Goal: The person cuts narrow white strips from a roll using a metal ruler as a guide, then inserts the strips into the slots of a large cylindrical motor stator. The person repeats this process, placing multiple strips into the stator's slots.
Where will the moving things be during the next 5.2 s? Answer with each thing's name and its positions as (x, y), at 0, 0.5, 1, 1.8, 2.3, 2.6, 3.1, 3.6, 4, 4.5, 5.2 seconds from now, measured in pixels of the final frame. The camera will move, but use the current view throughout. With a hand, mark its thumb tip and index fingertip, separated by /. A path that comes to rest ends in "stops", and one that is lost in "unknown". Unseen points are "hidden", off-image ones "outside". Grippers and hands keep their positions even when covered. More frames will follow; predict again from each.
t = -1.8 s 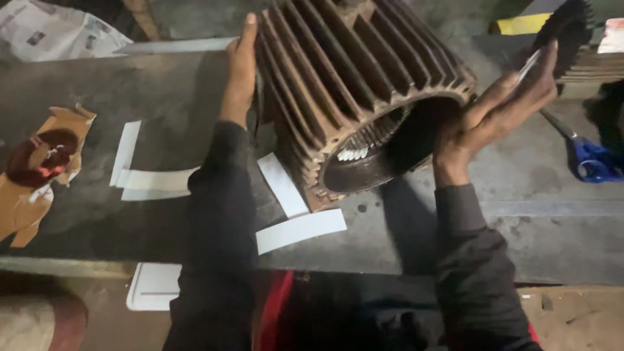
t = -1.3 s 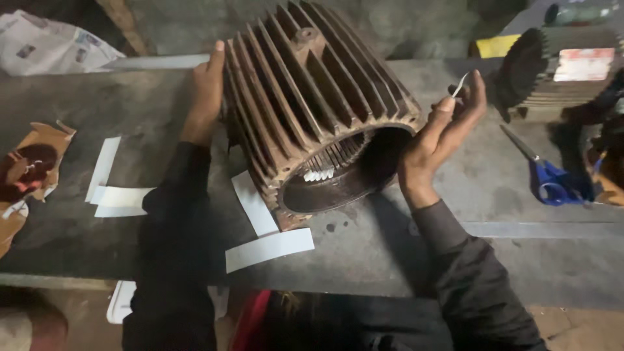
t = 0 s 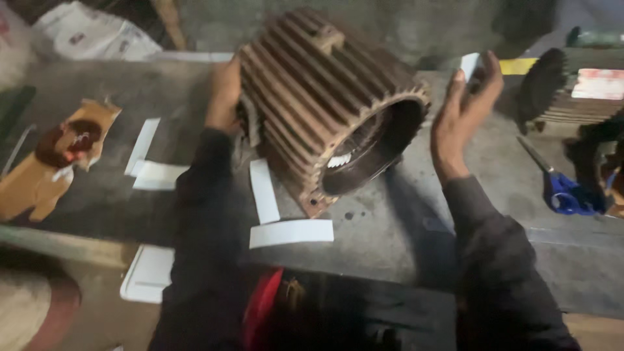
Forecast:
white insulation strip: (470, 68) (374, 204) (373, 224) (395, 190) (393, 193) (391, 192) (390, 188) (384, 187) (384, 187) (374, 178) (374, 177)
left hand: (246, 15)/(262, 28) (303, 195)/(302, 192) (361, 231)/(363, 216) (326, 212)/(326, 201) (325, 208)/(325, 197) (326, 207)/(327, 197) (366, 230)/(359, 204) (370, 207)/(370, 194) (364, 200)/(364, 197) (324, 223)/(325, 206) (317, 223)/(319, 209)
right hand: (463, 60)/(498, 37) (365, 214)/(374, 187) (372, 237)/(377, 214) (366, 171)/(371, 165) (364, 174)/(371, 158) (364, 176)/(370, 159) (368, 164)/(371, 150) (356, 165)/(366, 153) (359, 186)/(364, 162) (367, 195)/(377, 164) (367, 183)/(373, 154)

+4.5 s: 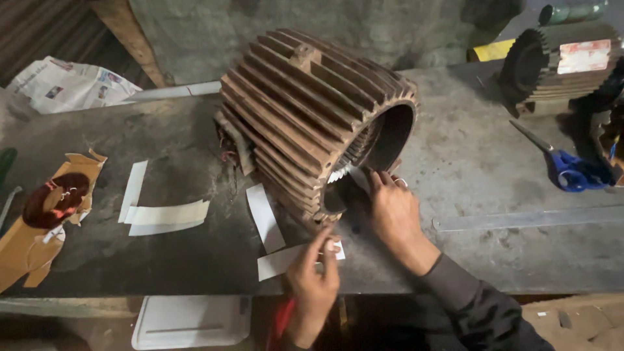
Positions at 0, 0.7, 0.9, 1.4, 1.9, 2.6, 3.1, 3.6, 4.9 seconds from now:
white insulation strip: (372, 185) (372, 184) (370, 184) (373, 183) (372, 182) (366, 178) (361, 174) (356, 171) hidden
left hand: (329, 241)/(327, 224) (322, 242)/(321, 228) (322, 242)/(321, 228) (323, 244)/(323, 227) (322, 244)/(324, 229) (322, 246)/(324, 232) (324, 245)/(326, 233) (324, 246)/(327, 233) (327, 252)/(330, 242)
right hand: (368, 203)/(372, 171) (366, 191)/(367, 161) (370, 207)/(377, 175) (368, 195)/(381, 170) (368, 184)/(365, 166) (355, 175)/(364, 172) (361, 180)/(361, 167) (356, 177)/(357, 166) (307, 130)/(289, 107)

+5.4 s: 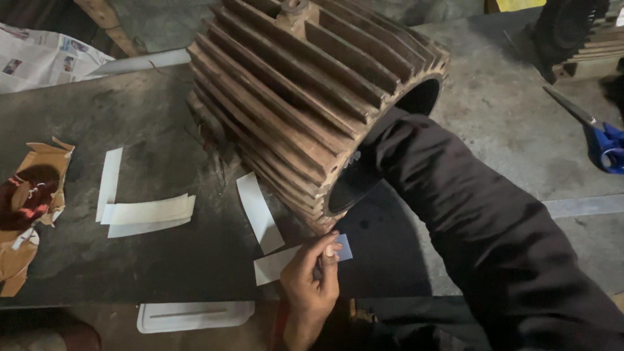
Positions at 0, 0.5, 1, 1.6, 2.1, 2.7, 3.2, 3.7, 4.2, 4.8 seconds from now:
white insulation strip: (301, 257) (301, 257) (301, 257) (301, 257) (294, 256) (359, 261) (434, 299) (428, 307) (404, 276) (415, 167)
left hand: (330, 248)/(333, 235) (331, 249)/(333, 237) (326, 244)/(327, 231) (313, 246)/(313, 234) (242, 268)/(236, 254) (316, 275)/(313, 235) (404, 284)/(408, 237) (414, 291)/(418, 262) (393, 264)/(392, 248) (374, 256)/(372, 247)
right hand: (300, 103)/(277, 76) (321, 122)/(302, 98) (359, 159)/(377, 140) (400, 219)/(396, 208) (324, 259)/(320, 223) (384, 282)/(385, 246) (423, 326)/(446, 276) (399, 343)/(409, 274) (402, 282)/(414, 252) (377, 153)/(391, 151)

